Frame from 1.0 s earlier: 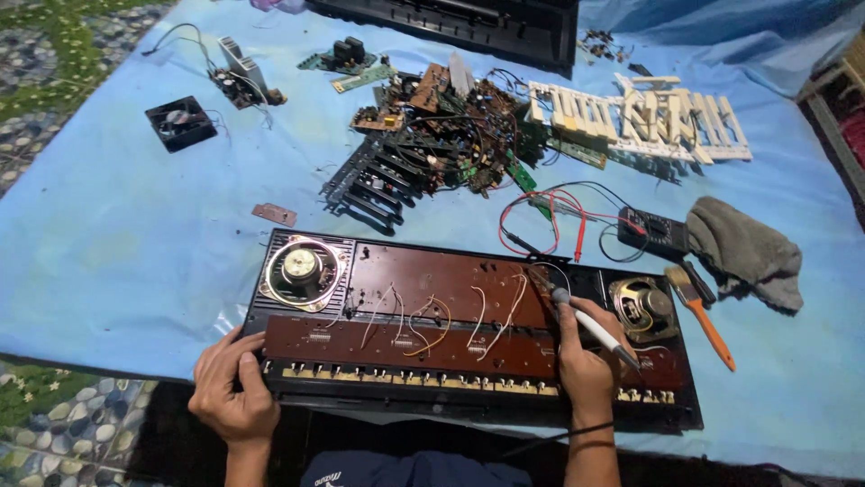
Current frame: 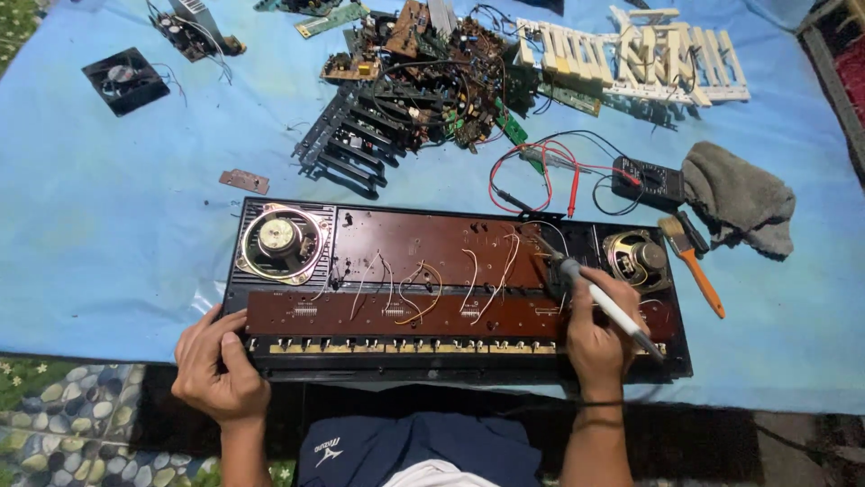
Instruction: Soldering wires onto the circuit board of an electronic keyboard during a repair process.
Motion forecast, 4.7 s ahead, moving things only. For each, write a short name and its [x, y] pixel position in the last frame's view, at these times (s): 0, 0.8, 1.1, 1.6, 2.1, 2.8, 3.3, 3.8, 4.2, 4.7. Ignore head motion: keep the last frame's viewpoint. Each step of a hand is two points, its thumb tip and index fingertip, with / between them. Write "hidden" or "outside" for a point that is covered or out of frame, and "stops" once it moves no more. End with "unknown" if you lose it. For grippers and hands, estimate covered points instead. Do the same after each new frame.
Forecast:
white and grey soldering iron: [589, 287] [645, 400] [647, 404] [711, 408] [722, 395] [719, 406] stops
right hand: [577, 281]/[582, 271] [645, 393]/[649, 393] [649, 398]/[652, 397] [720, 401]/[711, 419] [733, 392]/[730, 393] [730, 401]/[728, 405] [731, 399]/[728, 400] stops

